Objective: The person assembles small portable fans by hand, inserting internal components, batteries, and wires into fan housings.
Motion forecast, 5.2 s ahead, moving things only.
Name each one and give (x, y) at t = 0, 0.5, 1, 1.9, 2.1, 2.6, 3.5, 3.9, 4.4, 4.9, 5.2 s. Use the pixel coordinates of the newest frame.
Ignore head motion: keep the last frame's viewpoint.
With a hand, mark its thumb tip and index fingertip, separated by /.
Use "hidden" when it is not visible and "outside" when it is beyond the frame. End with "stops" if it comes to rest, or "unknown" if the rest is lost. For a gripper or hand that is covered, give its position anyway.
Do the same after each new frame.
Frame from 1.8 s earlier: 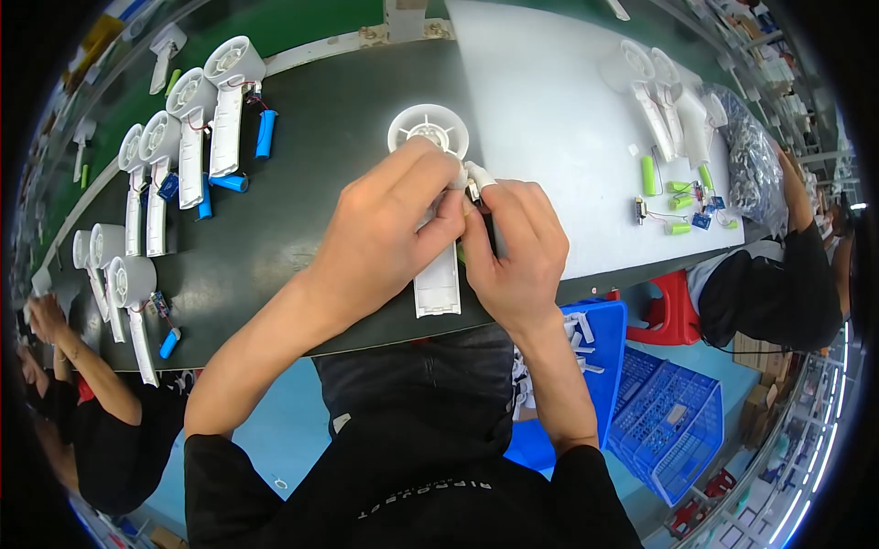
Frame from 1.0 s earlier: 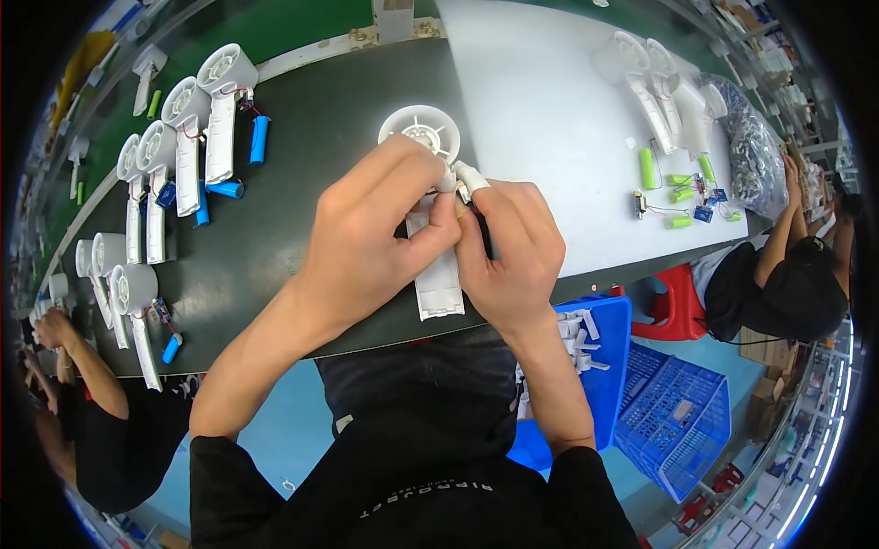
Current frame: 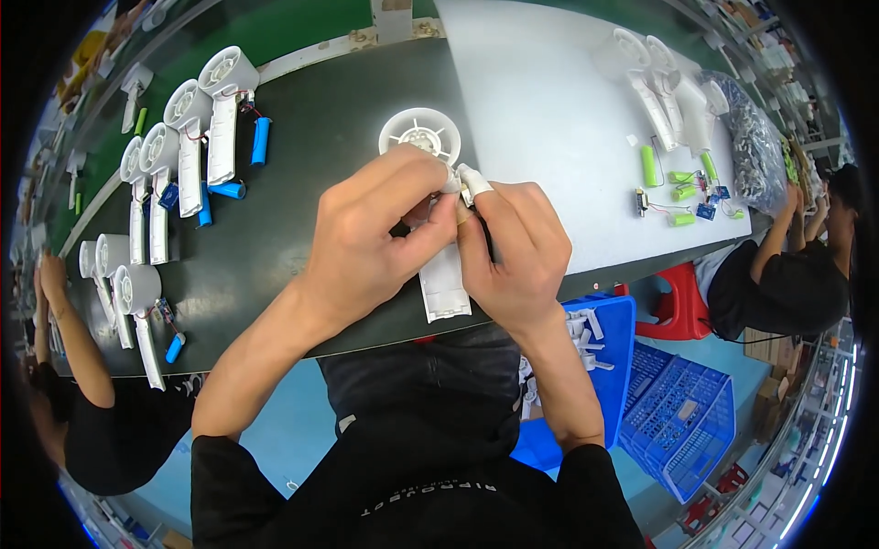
white fan housing: (431, 206) (396, 178) (285, 4) (142, 79) stops
white fan housing: (641, 86) (641, 86) (641, 86) (641, 86) (422, 142) (376, 186) (390, 185) stops
green battery with circuit board: (468, 220) (452, 226) (283, 41) hidden hidden hidden (142, 122) stops
green battery with circuit board: (663, 211) (663, 211) (663, 211) (663, 211) (663, 211) (644, 206) (454, 187) (444, 207) stops
left hand: (447, 203)/(440, 188) (387, 157)/(379, 86) outside (399, 48)/(366, 20) (451, 96)/(407, 37) (364, 142)/(355, 93) (403, 192)/(395, 168) (400, 184)/(391, 172) (406, 189)/(392, 178) (406, 187)/(399, 174) (410, 188)/(403, 177)
right hand: (464, 206)/(469, 188) (461, 206)/(470, 169) (672, 206)/(679, 198) (516, 67)/(552, 51) (475, 220)/(497, 169) (649, 218)/(647, 199) (424, 183)/(437, 185) (435, 183)/(431, 171) (434, 191)/(444, 168) (430, 189)/(437, 169) (427, 190)/(435, 169)

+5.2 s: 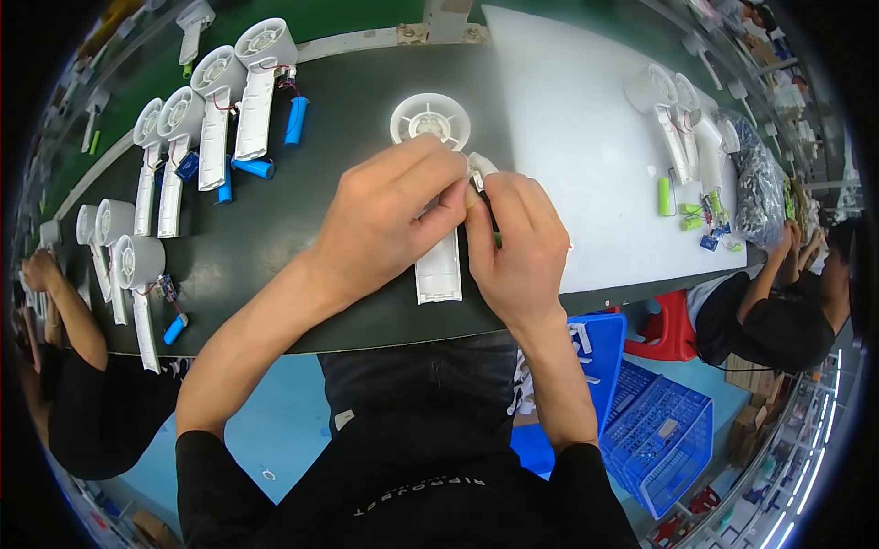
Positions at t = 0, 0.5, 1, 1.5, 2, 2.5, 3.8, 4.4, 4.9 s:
white fan housing: (434, 189) (435, 190) (440, 193) (410, 134) outside outside stops
white fan housing: (663, 117) (663, 117) (663, 117) (663, 117) (655, 125) (523, 156) (452, 204) stops
green battery with circuit board: (488, 214) (487, 208) (490, 211) (487, 199) (302, 24) (161, 83) stops
green battery with circuit board: (665, 196) (665, 196) (665, 196) (665, 196) (665, 196) (665, 196) (609, 210) (604, 199) (558, 233)
left hand: (455, 190)/(454, 179) (451, 188)/(453, 179) (456, 191)/(457, 179) (399, 108)/(398, 48) outside (464, 110)/(442, 57) (455, 145)/(452, 124) (578, 207)/(585, 127) (441, 236)/(452, 213)
right hand: (469, 195)/(480, 175) (473, 196)/(478, 174) (470, 199)/(478, 182) (502, 180)/(518, 146) (666, 152)/(681, 146) (529, 200)/(566, 179) (619, 179)/(628, 162) (573, 214)/(592, 176) (562, 207)/(561, 172)

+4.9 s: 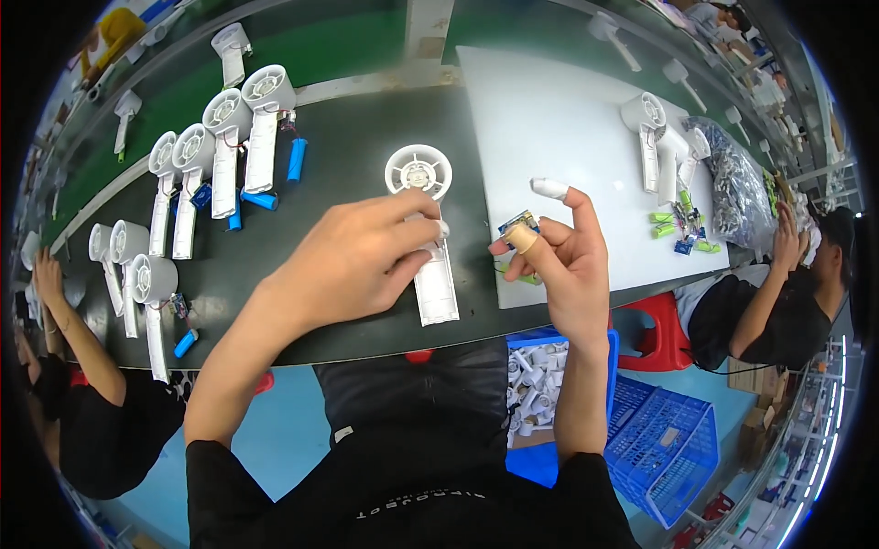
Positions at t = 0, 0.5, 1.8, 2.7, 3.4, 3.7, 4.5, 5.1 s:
white fan housing: (427, 228) (428, 230) (431, 232) (433, 233) (429, 232) (420, 185) (320, 25) (204, 70)
white fan housing: hidden hidden hidden hidden (559, 48) (559, 48) (553, 18) (472, 208)
green battery with circuit board: (518, 247) (501, 238) (464, 253) (464, 245) (462, 251) (452, 252) (356, 38) (356, 38)
left hand: (423, 257)/(430, 237) (448, 231)/(441, 221) (451, 228)/(448, 220) (449, 227)/(445, 220) (448, 230)/(446, 210) (394, 170)/(391, 107) (297, 24)/(280, 22) (467, 184)/(450, 122)
right hand: (525, 226)/(524, 196) (471, 224)/(477, 221) (463, 232)/(471, 213) (459, 233)/(471, 218) (464, 232)/(472, 214) (478, 227)/(500, 181) (547, 37)/(552, 36) (637, 239)/(633, 228)

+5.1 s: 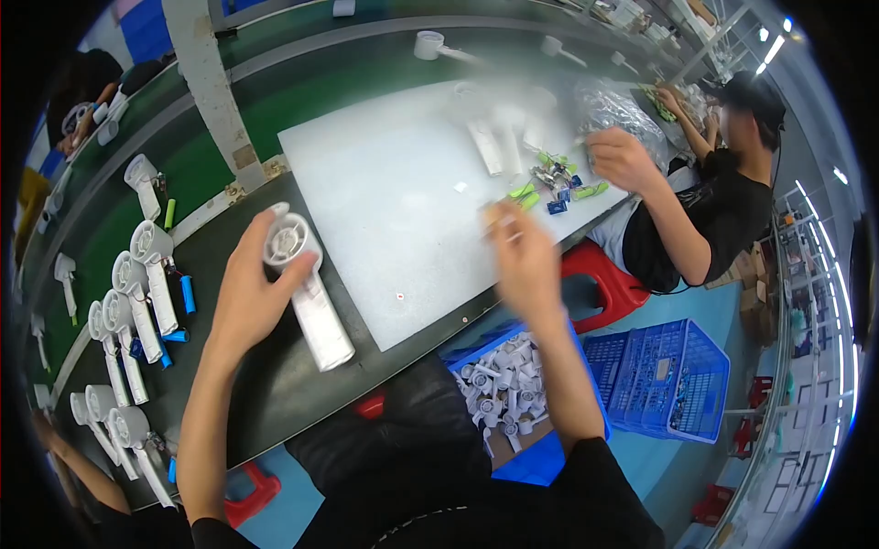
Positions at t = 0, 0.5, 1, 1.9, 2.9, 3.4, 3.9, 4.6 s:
white fan housing: (305, 285) (284, 319) (279, 323) (278, 325) (287, 318) (288, 318) (211, 246) (127, 188)
green battery with circuit board: hidden hidden (583, 155) (338, 314) (341, 314) (340, 316) (260, 269) (147, 219)
left hand: (305, 262)/(275, 214) (291, 303)/(262, 246) (240, 296)/(227, 270) (291, 319)/(281, 312) (300, 310)/(291, 307) (302, 313)/(294, 304) (197, 232)/(185, 196) (158, 233)/(149, 222)
right hand: (491, 225)/(487, 216) (554, 180)/(535, 171) (569, 160)/(572, 148) (328, 311)/(318, 287) (318, 308)/(317, 292) (318, 308)/(316, 294) (400, 230)/(408, 200) (508, 164)/(527, 159)

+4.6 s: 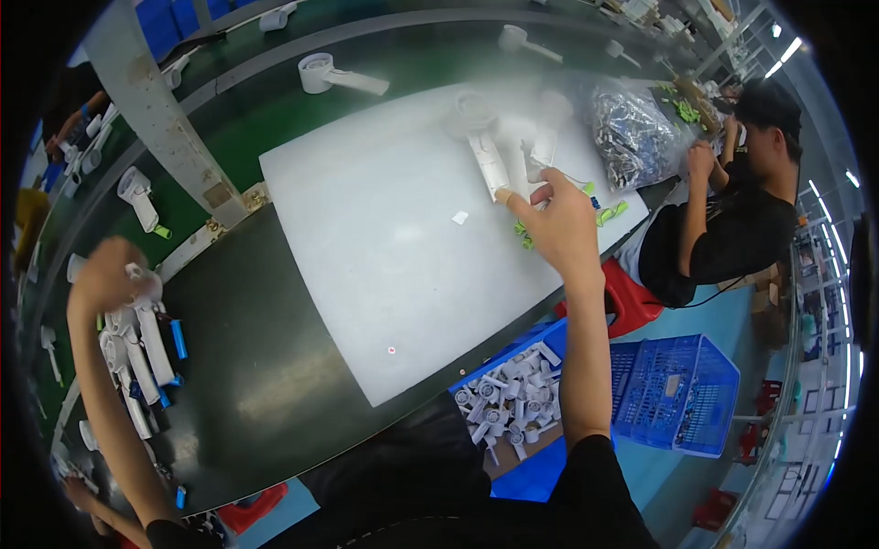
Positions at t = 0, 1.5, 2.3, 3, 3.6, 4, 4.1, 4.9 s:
white fan housing: (338, 77) (275, 357) (264, 378) (268, 365) stops
white fan housing with blue battery: (146, 316) (161, 327) stops
green battery with circuit board: hidden (565, 233) (534, 258) (460, 291) (348, 297) (364, 298) (363, 297) (354, 304)
left hand: (148, 268)/(139, 255) (261, 335)/(225, 283) (225, 339)/(221, 334) (291, 358)/(281, 350) (286, 356)/(266, 333) (286, 354)/(275, 348) (282, 352)/(271, 349) (285, 344)/(271, 344)
right hand: (519, 190)/(541, 182) (561, 247)/(565, 227) (526, 283)/(516, 259) (428, 313)/(438, 288) (296, 345)/(298, 325) (298, 329)/(299, 311) (299, 327)/(299, 311) (297, 340)/(291, 321)

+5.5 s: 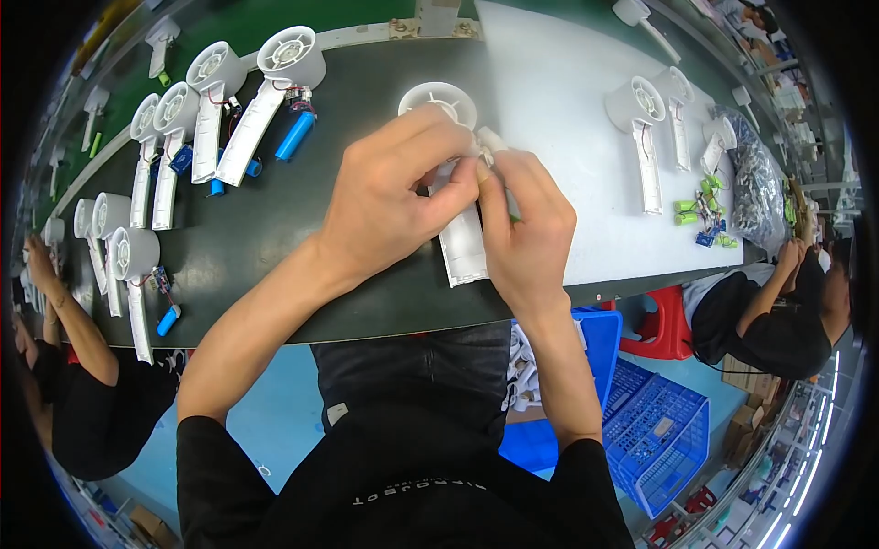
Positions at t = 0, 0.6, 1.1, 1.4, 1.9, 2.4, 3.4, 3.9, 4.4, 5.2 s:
white fan housing: (450, 181) (455, 180) (433, 122) outside outside outside stops
white fan housing: (643, 25) (643, 25) (643, 25) (643, 25) (614, 13) (605, 24) (405, 186) (420, 184) stops
white fan housing with blue battery: (271, 97) (271, 97) (271, 97) (271, 97) (271, 97) (234, 127) (195, 121) stops
green battery with circuit board: (501, 189) (498, 194) (486, 180) (355, 28) (254, 17) stops
green battery with circuit board: hidden hidden hidden hidden hidden hidden (721, 214) (744, 221) (560, 221) (480, 203)
left hand: (466, 167)/(461, 157) (467, 169)/(464, 157) (419, 100)/(416, 43) outside outside (283, 84)/(283, 49) (406, 159)/(417, 92) (390, 154)/(392, 132) (403, 218)/(414, 205) (415, 202)/(423, 180)
right hand: (480, 169)/(487, 151) (485, 172)/(488, 159) (496, 169)/(520, 130) (617, 154)/(627, 136) (613, 32)/(620, 29) (611, 50)/(636, 56) (727, 210)/(733, 214) (753, 224)/(755, 197) (577, 216)/(585, 185) (511, 197)/(498, 174)

